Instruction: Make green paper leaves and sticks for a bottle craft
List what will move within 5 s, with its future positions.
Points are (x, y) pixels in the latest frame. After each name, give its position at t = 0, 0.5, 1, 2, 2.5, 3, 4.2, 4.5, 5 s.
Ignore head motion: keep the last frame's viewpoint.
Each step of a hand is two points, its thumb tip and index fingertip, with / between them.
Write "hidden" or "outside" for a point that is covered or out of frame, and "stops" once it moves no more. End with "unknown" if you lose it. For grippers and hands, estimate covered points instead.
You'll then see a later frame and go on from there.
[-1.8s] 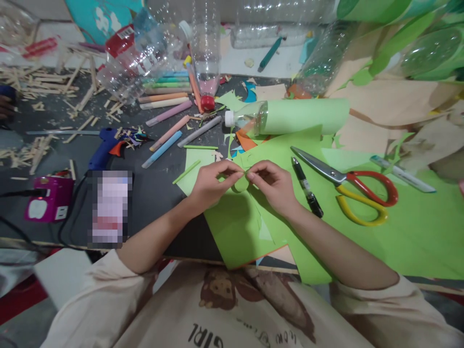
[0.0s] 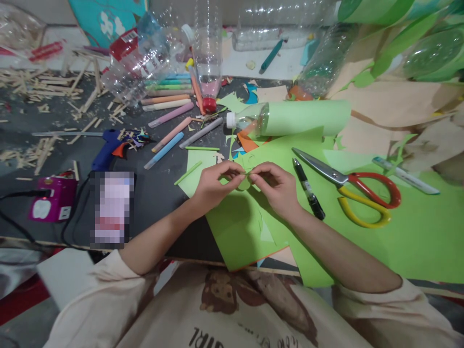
left hand: (244, 174)/(242, 178) (245, 176)/(243, 181) (246, 176)/(243, 180) (248, 177)/(240, 186) (247, 181)/(237, 190) (241, 174)/(233, 180) (243, 171)/(237, 181) (237, 172)/(239, 162) (241, 173)/(242, 173)
right hand: (247, 176)/(249, 178) (246, 178)/(247, 181) (246, 177)/(248, 179) (246, 177)/(249, 182) (250, 171)/(253, 177) (264, 160)/(265, 180) (245, 178)/(250, 185) (242, 179)/(257, 188) (247, 179)/(261, 190)

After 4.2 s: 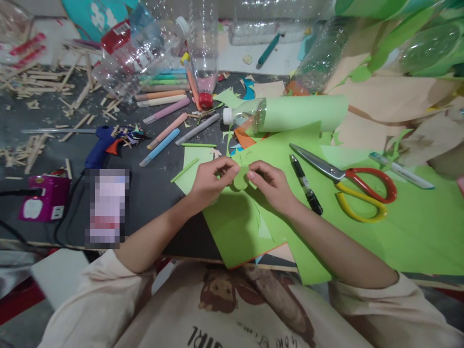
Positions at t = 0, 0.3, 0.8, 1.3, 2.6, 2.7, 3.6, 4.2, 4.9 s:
small green paper leaf cutout: (241, 178) (243, 175) (245, 176) (244, 174) (242, 179) (242, 179) (243, 171) (243, 173) (246, 168)
left hand: (240, 167)/(234, 177) (234, 168)/(236, 159) (238, 169)/(240, 169) (236, 166)/(233, 170) (240, 171)/(235, 175) (241, 171)/(235, 174) (242, 171)/(231, 181) (241, 173)/(229, 180) (241, 169)/(238, 169)
right hand: (242, 174)/(248, 181) (239, 175)/(255, 185) (244, 175)/(258, 187) (247, 174)/(254, 183) (240, 172)/(250, 175) (240, 172)/(250, 175) (245, 169)/(249, 176) (240, 171)/(248, 184) (260, 158)/(250, 158)

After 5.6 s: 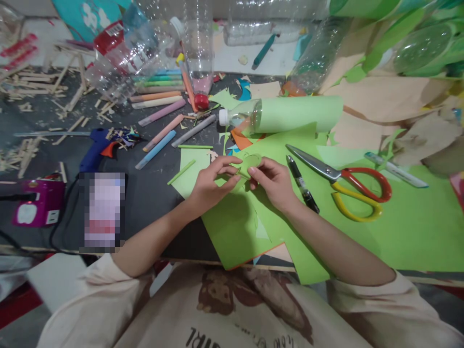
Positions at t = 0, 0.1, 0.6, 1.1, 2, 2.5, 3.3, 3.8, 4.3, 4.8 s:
small green paper leaf cutout: (248, 168) (248, 167) (248, 167) (244, 176) (232, 171) (233, 185) (241, 175) (239, 178) stops
left hand: (237, 177)/(239, 165) (237, 178)/(239, 165) (239, 177)/(238, 178) (244, 180)/(238, 183) (235, 164)/(223, 159) (244, 176)/(236, 169) (237, 173)/(229, 176) (238, 175)/(231, 176) (239, 175)/(229, 181) (239, 175)/(229, 183)
right hand: (247, 168)/(252, 179) (247, 169)/(255, 176) (249, 165)/(259, 174) (248, 166)/(251, 180) (236, 178)/(250, 182) (234, 193)/(247, 196) (236, 180)/(248, 181) (238, 177)/(252, 186) stops

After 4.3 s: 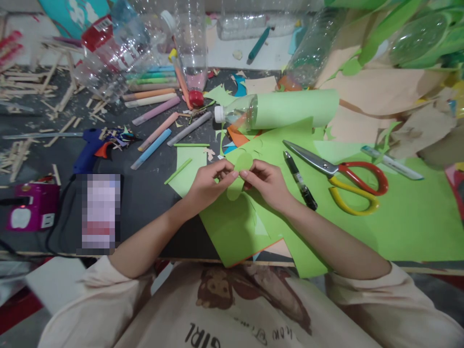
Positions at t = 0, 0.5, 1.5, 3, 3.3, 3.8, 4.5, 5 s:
left hand: (237, 173)/(227, 179) (236, 172)/(226, 181) (238, 172)/(226, 182) (237, 177)/(225, 183) (236, 174)/(225, 181) (231, 171)/(224, 178) (233, 170)/(225, 177) (240, 180)/(232, 188)
right hand: (234, 174)/(249, 183) (233, 174)/(250, 184) (243, 166)/(249, 185) (233, 177)/(249, 182) (237, 171)/(245, 177) (240, 166)/(245, 175) (236, 172)/(247, 175) (239, 173)/(245, 176)

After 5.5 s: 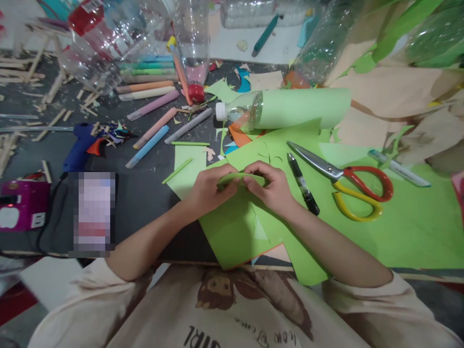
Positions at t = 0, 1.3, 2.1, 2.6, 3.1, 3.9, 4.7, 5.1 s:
small green paper leaf cutout: (241, 178) (245, 171) (244, 171) (252, 171) (254, 173) (259, 171) (254, 177) (256, 179)
left hand: (238, 179)/(233, 187) (233, 176)/(242, 157) (241, 184)/(246, 163) (245, 204)/(255, 159) (245, 205)/(253, 157) (246, 211)/(248, 153) (250, 207)/(254, 155) (250, 205)/(256, 157)
right hand: (240, 177)/(244, 181) (244, 168)/(252, 173) (248, 168)/(251, 172) (249, 162)/(253, 167) (247, 162)/(251, 167) (250, 164)/(250, 166) (243, 171)/(248, 175) (247, 172)/(248, 174)

